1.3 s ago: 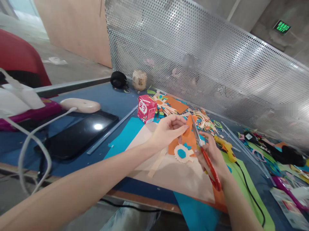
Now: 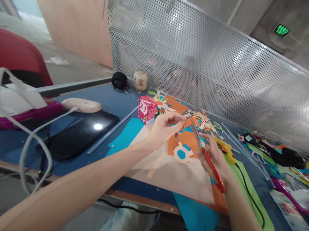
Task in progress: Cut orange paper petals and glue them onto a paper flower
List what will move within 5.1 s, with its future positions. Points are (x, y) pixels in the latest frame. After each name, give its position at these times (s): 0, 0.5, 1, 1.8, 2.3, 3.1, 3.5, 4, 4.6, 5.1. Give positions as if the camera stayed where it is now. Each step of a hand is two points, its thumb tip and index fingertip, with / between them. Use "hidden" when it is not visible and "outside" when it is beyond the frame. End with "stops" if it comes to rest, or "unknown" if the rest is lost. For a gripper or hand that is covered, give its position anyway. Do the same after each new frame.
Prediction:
small orange paper cutout: (190, 122) (190, 122) (188, 122) (183, 119) (184, 117) (185, 120) stops
left hand: (185, 122)/(185, 121) (184, 122)/(185, 122) (184, 119)/(183, 117) (184, 116)/(180, 114) (188, 121)/(182, 117) (187, 122)/(182, 116) (187, 123)/(182, 111) (186, 123)/(184, 113) stops

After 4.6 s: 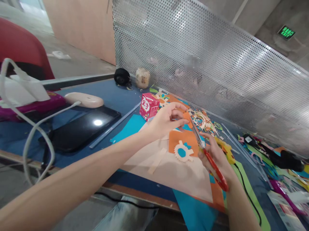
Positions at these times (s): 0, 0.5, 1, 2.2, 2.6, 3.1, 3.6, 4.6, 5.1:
red and yellow handled scissors: (203, 150) (203, 149) (203, 149) (201, 138) (205, 139) (217, 121) (217, 124) (208, 134) (207, 134)
small orange paper cutout: (187, 118) (187, 119) (188, 123) (185, 141) (187, 143) (179, 142) (179, 137) (189, 134) (188, 131)
left hand: (189, 122)/(186, 112) (189, 124)/(186, 113) (189, 126)/(187, 113) (192, 138)/(187, 125) (192, 143)/(190, 131) (176, 151)/(177, 139) (175, 142)/(180, 136) (192, 137)/(188, 135) (189, 127)/(188, 128)
right hand: (196, 151)/(197, 136) (196, 151)/(197, 136) (196, 151)/(197, 136) (191, 143)/(199, 132) (192, 142)/(198, 133) (213, 124)/(216, 117) (211, 123)/(214, 120) (192, 136)/(198, 126) (191, 138)/(197, 127)

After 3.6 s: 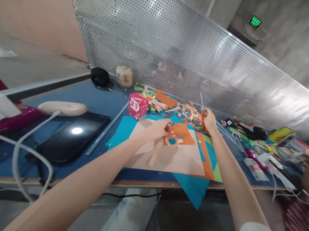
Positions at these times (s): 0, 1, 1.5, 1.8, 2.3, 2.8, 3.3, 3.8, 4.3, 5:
red and yellow handled scissors: (203, 114) (195, 123) (194, 123) (197, 124) (196, 125) (190, 129) (187, 134) stops
small orange paper cutout: (171, 130) (180, 126) (178, 123) (178, 120) (178, 116) (171, 102) (174, 102) (173, 101) stops
left hand: (168, 134)/(172, 129) (182, 127)/(179, 126) (179, 120)/(177, 120) (179, 114)/(177, 118) (178, 116)/(175, 115) (169, 102)/(168, 102) stops
right hand: (197, 113)/(200, 110) (182, 127)/(186, 118) (181, 128)/(186, 119) (182, 129)/(188, 120) (183, 128)/(189, 121) (182, 135)/(186, 122) (180, 141)/(182, 126) (178, 141)/(182, 128) stops

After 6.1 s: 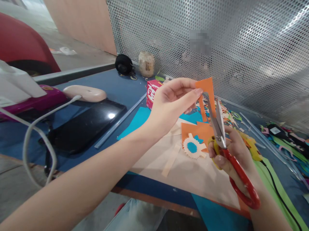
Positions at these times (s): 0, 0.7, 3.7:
red and yellow handled scissors: (224, 146) (224, 146) (220, 139)
small orange paper cutout: (206, 90) (206, 90) (200, 98)
left hand: (203, 91)/(201, 90) (203, 90)/(200, 90) (208, 102)/(198, 96)
right hand: (211, 151)/(213, 130) (213, 149)/(213, 130) (205, 142)/(217, 126)

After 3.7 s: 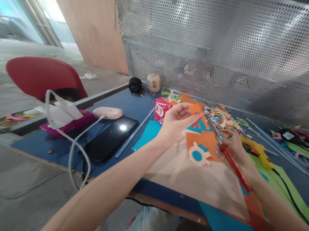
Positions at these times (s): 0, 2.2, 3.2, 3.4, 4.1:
red and yellow handled scissors: (222, 146) (226, 157) stops
small orange paper cutout: (196, 112) (199, 116) stops
left hand: (203, 115)/(195, 110) (206, 120)/(198, 114) (206, 121)/(199, 116) (205, 121)/(198, 115) (211, 125)/(201, 118)
right hand: (208, 149)/(218, 133) (213, 161)/(219, 142) stops

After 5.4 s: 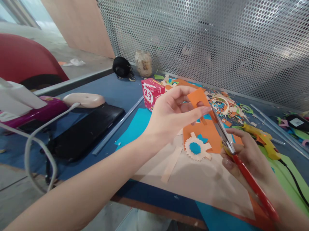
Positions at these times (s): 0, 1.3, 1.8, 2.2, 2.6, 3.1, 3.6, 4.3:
left hand: (215, 110)/(200, 97) (203, 99)/(198, 99) (204, 100)/(196, 100) (204, 100)/(198, 102) (205, 102)/(198, 101) (208, 100)/(199, 101) (211, 103)/(202, 104) (212, 104)/(201, 104)

